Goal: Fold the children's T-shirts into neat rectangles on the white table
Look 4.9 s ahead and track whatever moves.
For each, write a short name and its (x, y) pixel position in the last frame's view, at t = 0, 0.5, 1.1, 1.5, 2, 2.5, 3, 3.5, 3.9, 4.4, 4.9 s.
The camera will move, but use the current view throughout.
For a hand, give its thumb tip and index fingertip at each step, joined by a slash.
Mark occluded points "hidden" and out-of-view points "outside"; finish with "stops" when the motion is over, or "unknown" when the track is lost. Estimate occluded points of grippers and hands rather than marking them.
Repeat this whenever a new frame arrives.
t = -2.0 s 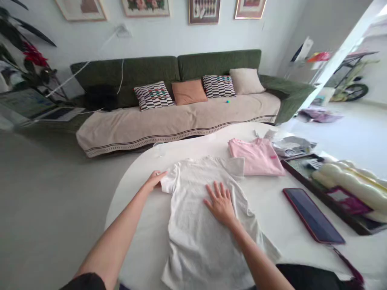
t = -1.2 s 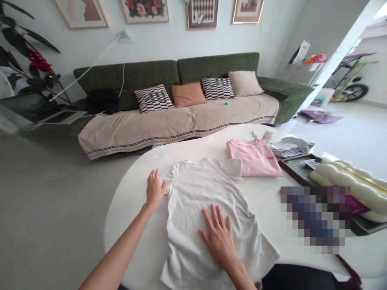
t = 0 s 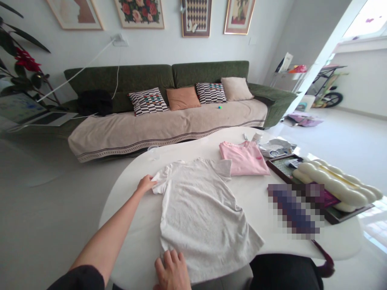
light grey T-shirt with blue lettering: (201, 214) (208, 210) (212, 214) (216, 215) (219, 213) (204, 216) (202, 213) (199, 208) (202, 206) (203, 214) (202, 219)
left hand: (157, 183)/(155, 181) (167, 163)/(164, 164) (198, 171)/(195, 162) (217, 170)/(213, 164) (223, 165)/(222, 165) (185, 168)/(186, 167) (195, 167)/(196, 161) (202, 155)/(202, 157) (204, 160)/(203, 153) (219, 206)/(216, 186) outside/(214, 272)
right hand: (155, 281)/(157, 265) (199, 244)/(190, 243) (238, 243)/(235, 240) (246, 234)/(250, 230) (250, 236)/(251, 236) (223, 262)/(214, 253) (231, 238)/(220, 227) (215, 238)/(213, 220) (216, 247)/(220, 218) (233, 257)/(215, 245) (243, 279)/(216, 262)

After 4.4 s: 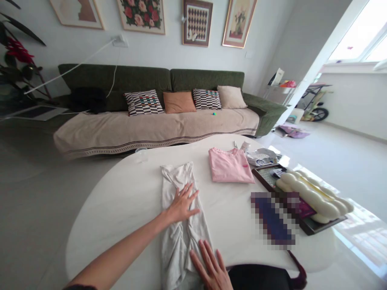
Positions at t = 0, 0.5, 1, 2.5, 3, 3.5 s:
light grey T-shirt with blue lettering: (183, 221) (181, 226) (182, 210) (182, 223) (184, 222) (183, 220)
left hand: (199, 213)/(199, 193) outside/(186, 284) (164, 184)/(163, 178) (204, 282)/outside (165, 194)/(164, 194) (159, 196)/(155, 192)
right hand: (209, 268)/(192, 254) outside/(190, 273) (200, 183)/(196, 178) (185, 239)/(183, 234) (196, 188)/(196, 188) (195, 191)/(197, 186)

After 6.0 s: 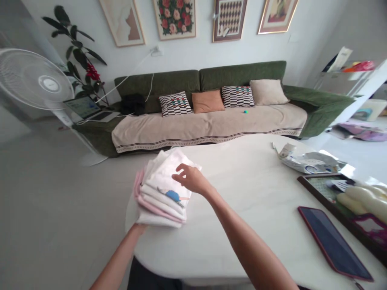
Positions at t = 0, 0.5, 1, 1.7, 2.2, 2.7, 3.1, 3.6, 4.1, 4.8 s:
light grey T-shirt with blue lettering: hidden (117, 226) (116, 242) (136, 272) (136, 272) hidden hidden hidden hidden hidden
pink T-shirt: hidden (116, 221) (119, 234) (171, 220) stops
white T-shirt with cartoon print: hidden (117, 198) (122, 201) (153, 176) (162, 198) (175, 230) (191, 223) (190, 228) (214, 218) (224, 233)
white T-shirt with navy trim: hidden (111, 216) (116, 227) (151, 222) (146, 226) (131, 185) (150, 218) (152, 216) (153, 198) (152, 204)
right hand: (176, 179)/(177, 174) (125, 212)/(125, 201) (140, 227)/(135, 224) (176, 152)/(174, 150) unknown

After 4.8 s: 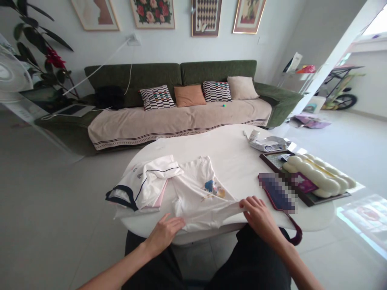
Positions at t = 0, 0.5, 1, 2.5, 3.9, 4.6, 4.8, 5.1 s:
white T-shirt with cartoon print: (203, 196) (219, 178) (217, 183) (211, 198) (216, 197) (216, 181) (216, 181) (216, 192)
left hand: (176, 228)/(188, 225) (162, 156)/(157, 161) (189, 165)/(187, 154) (201, 197)/(203, 188) (195, 218)/(198, 202) (201, 183)/(203, 177) (194, 164)/(197, 163) (191, 160)/(190, 157)
right hand: (245, 212)/(239, 211) (288, 173)/(291, 164) (239, 160)/(238, 155) (227, 202)/(228, 194) (235, 163)/(237, 163) (226, 157)/(227, 152) (218, 181)/(218, 173) (221, 189)/(222, 179)

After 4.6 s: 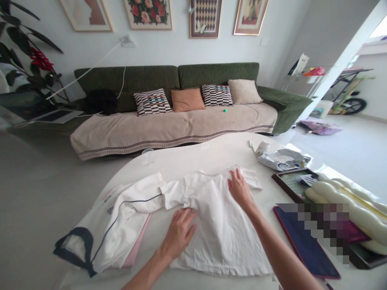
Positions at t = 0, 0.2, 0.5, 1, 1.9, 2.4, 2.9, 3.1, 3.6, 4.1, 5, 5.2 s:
white T-shirt with cartoon print: (218, 222) (217, 224) (218, 233) (215, 230) (215, 217) (217, 220) (218, 224) (219, 225) (215, 226) stops
left hand: (195, 225)/(199, 214) (187, 193)/(191, 191) (185, 182)/(184, 177) (183, 177)/(184, 172) (176, 185)/(173, 182) unknown
right hand: (231, 181)/(231, 173) (220, 217)/(220, 202) (225, 232)/(225, 214) (219, 219)/(221, 203) (200, 260)/(201, 227) (173, 277)/(182, 245) (174, 279)/(173, 272) outside/(176, 280) (233, 271)/(235, 245) (243, 279)/(248, 251) (204, 198)/(204, 186) (222, 181)/(224, 172)

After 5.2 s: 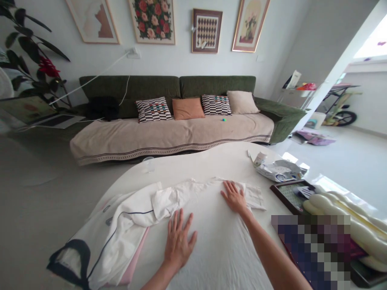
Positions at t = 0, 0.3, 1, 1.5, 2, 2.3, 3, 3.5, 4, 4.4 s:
white T-shirt with cartoon print: (212, 238) (212, 238) (212, 238) (215, 240) (218, 241) (214, 242) (226, 241) (230, 242) stops
left hand: (194, 233)/(192, 214) (195, 232)/(193, 213) (195, 234)/(189, 215) (164, 200)/(161, 195) (163, 197)/(160, 196) (156, 201)/(154, 194) (194, 178)/(191, 178) (193, 184)/(193, 178) (198, 209)/(198, 196) (205, 203)/(202, 191)
right hand: (222, 192)/(223, 183) (220, 192)/(223, 183) outside/(197, 261) outside outside outside outside outside outside outside/(197, 271)

